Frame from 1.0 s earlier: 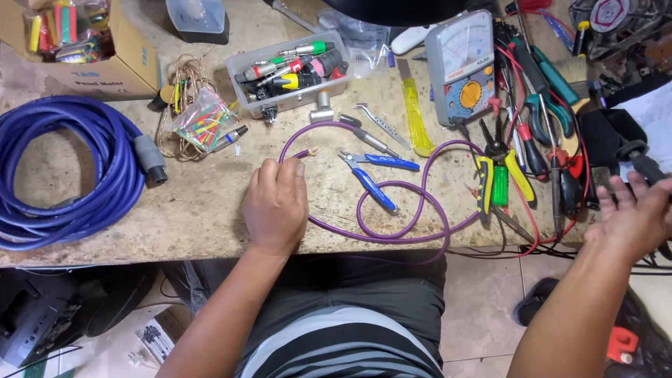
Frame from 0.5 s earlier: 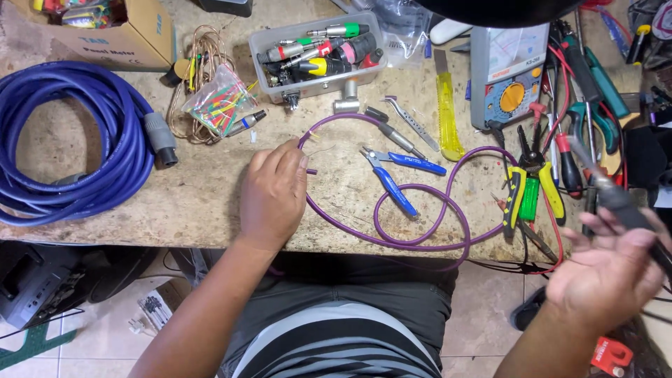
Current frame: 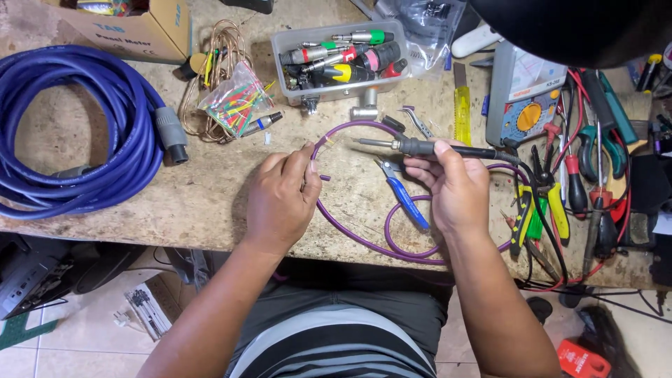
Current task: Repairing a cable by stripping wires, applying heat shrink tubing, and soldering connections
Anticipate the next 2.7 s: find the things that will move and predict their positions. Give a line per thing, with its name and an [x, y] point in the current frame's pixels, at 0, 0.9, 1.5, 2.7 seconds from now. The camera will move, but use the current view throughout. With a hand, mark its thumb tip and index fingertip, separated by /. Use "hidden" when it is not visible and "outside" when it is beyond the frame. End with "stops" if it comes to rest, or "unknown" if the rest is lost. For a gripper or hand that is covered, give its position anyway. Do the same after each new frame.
black and gray soldering iron: [420, 148] [405, 151] stops
right hand: [437, 147]/[430, 143] [422, 147]/[416, 143] stops

